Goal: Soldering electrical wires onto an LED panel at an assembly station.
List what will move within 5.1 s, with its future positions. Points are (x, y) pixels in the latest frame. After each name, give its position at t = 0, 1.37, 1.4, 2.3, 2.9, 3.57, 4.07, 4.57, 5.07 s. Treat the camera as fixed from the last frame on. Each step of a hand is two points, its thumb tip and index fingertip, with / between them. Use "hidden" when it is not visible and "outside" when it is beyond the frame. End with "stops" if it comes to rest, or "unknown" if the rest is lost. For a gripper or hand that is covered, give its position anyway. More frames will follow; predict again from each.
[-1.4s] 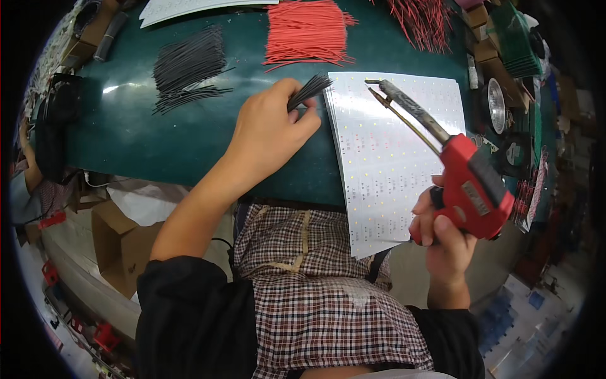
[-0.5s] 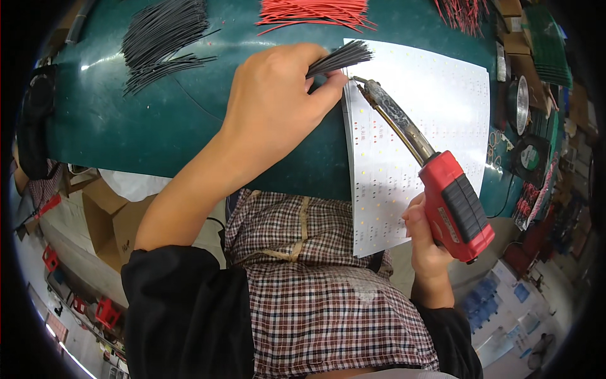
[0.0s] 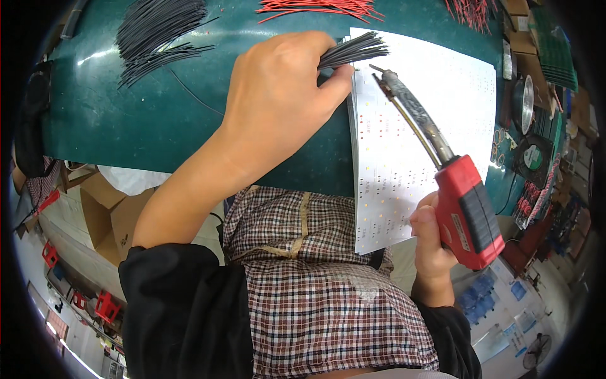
red soldering gun: (457, 182) (464, 174) (463, 174) (480, 176) (476, 175) (474, 174) (504, 181) (490, 175) (477, 170)
bundle of black wires: (346, 52) (363, 45) (362, 46) (374, 42) (396, 50) (394, 49) (325, 15) (398, 44) (405, 47)
left hand: (340, 67)/(322, 62) (367, 70)/(348, 56) (366, 71)/(347, 56) (366, 58)/(333, 61) (385, 69)/(366, 56) (383, 66)/(361, 57) (388, 43)/(366, 36) (406, 60)/(383, 54) (400, 62)/(372, 56)
right hand: (416, 206)/(422, 209) (427, 206)/(436, 194) (425, 206)/(434, 194) (436, 206)/(437, 206) (432, 207)/(441, 188) (436, 204)/(442, 197) (466, 199)/(468, 192) (449, 204)/(456, 186) (441, 200)/(453, 185)

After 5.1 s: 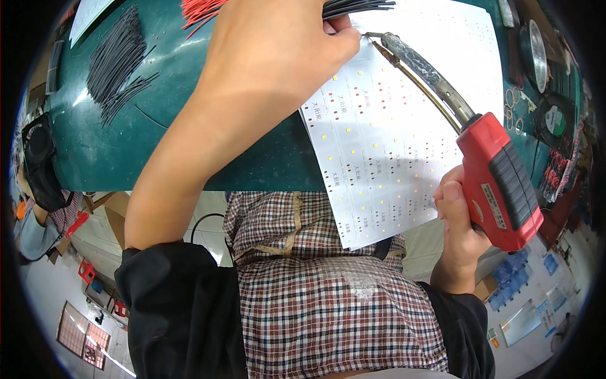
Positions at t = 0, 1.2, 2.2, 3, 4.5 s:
red soldering gun: (483, 142) (508, 145) (496, 139) (500, 136) (530, 139)
bundle of black wires: (348, 7) (368, 9) (370, 10) (368, 9) hidden
left hand: (347, 27)/(314, 29) (364, 19)/(339, 15) (360, 27)/(331, 31) (358, 29)/(330, 33) (422, 9)/(394, 9)
right hand: (441, 183)/(454, 163) (466, 181)/(475, 159) (454, 180)/(467, 158) (460, 174)/(471, 155) (493, 171)/(507, 144)

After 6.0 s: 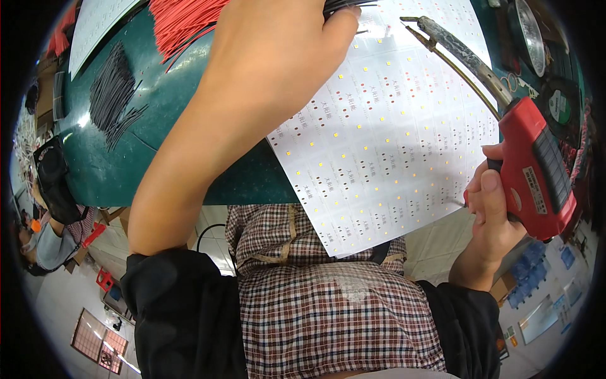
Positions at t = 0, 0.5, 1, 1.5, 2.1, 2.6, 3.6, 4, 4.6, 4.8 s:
red soldering gun: (523, 128) (518, 126) (510, 123) (506, 121) (541, 135) (541, 127) (510, 120) (529, 129) (532, 125) (533, 126)
bundle of black wires: (341, 4) (366, 4) (365, 6) (363, 7) (340, 4) (352, 3) (373, 1) outside (381, 2) (390, 3)
left hand: (347, 12)/(317, 18) (362, 10)/(336, 10) (354, 14)/(323, 22) (358, 17)/(328, 24) (361, 4)/(332, 10) outside (379, 10)/(346, 19) (377, 10)/(341, 19) (401, 6)/(369, 2) outside
right hand: (487, 167)/(494, 146) (486, 166)/(491, 144) (472, 166)/(483, 143) (469, 168)/(483, 138) (506, 165)/(514, 143) (510, 158)/(513, 140) (479, 160)/(490, 143) (491, 165)/(502, 145) (501, 159)/(509, 138) (503, 158)/(511, 137)

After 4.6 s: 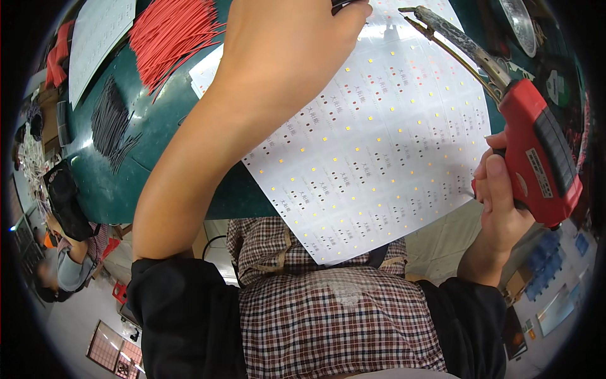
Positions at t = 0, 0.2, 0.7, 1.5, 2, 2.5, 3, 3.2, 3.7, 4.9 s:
red soldering gun: (524, 111) (526, 111) (522, 110) (507, 106) (534, 114) (564, 120) (522, 95) (516, 95) (534, 103) (530, 101)
bundle of black wires: (339, 5) (347, 5) (355, 4) (354, 4) (355, 2) outside outside outside outside hidden
left hand: (359, 5)/(328, 7) outside outside (356, 11)/(326, 22) (355, 10)/(326, 21) outside (375, 1)/(344, 7) outside/(343, 7) (371, 2)/(341, 9) (394, 0)/(364, 1)
right hand: (492, 152)/(500, 128) (494, 151)/(503, 126) (492, 150)/(500, 126) (474, 156)/(486, 137) (502, 151)/(509, 129) (532, 146)/(527, 132) (497, 141)/(503, 118) (493, 143)/(498, 122) (505, 140)/(506, 132) (506, 138)/(511, 119)

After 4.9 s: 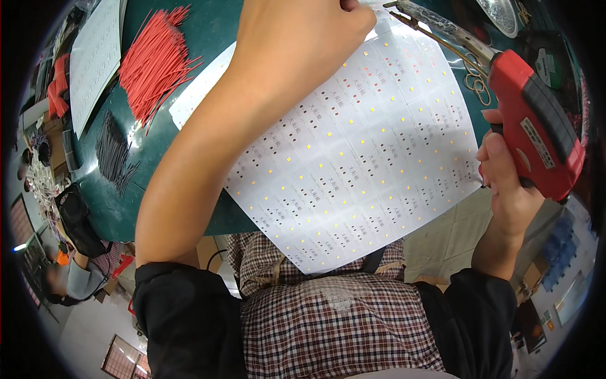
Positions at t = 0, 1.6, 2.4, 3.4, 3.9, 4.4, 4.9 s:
red soldering gun: (514, 85) (543, 91) (517, 84) (540, 101) (525, 232) (402, 221) (394, 219)
bundle of black wires: hidden hidden hidden hidden hidden (207, 158) (218, 151)
left hand: (350, 5)/(323, 12) outside outside/(346, 2) outside/(345, 0) (223, 9)/(214, 29) (229, 166)/(221, 167) (237, 165)/(229, 171)
right hand: (491, 130)/(495, 108) (512, 129)/(510, 117) (494, 124)/(497, 115) (509, 135)/(507, 133) (480, 252)/(477, 244) (365, 249)/(368, 238) (360, 246)/(360, 237)

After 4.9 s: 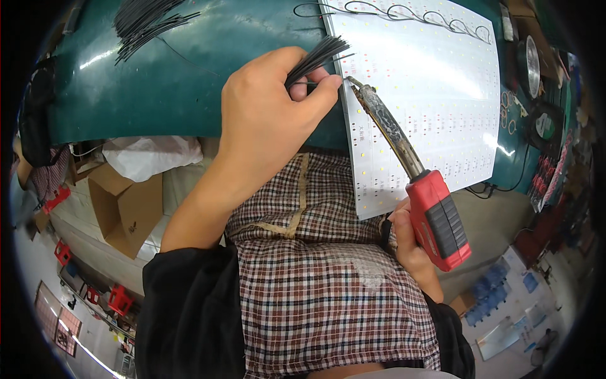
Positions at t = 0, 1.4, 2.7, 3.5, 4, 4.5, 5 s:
red soldering gun: (427, 193) (457, 207) (434, 195) (453, 199) (445, 194) (453, 201) (472, 197)
bundle of black wires: (313, 60) (284, 29) (340, 56) (362, 65) (368, 56) (367, 55) (303, 23)
left hand: (330, 83)/(311, 86) (358, 49)/(345, 32) (347, 74)/(335, 66) (359, 68)/(349, 58) (365, 74)/(358, 67) (366, 74)/(356, 68) (367, 48)/(357, 29)
right hand: (385, 215)/(391, 204) (411, 220)/(418, 207) (398, 211)/(398, 215) (408, 215)/(417, 200) (410, 209)/(413, 207) (401, 218)/(407, 209) (428, 208)/(437, 192)

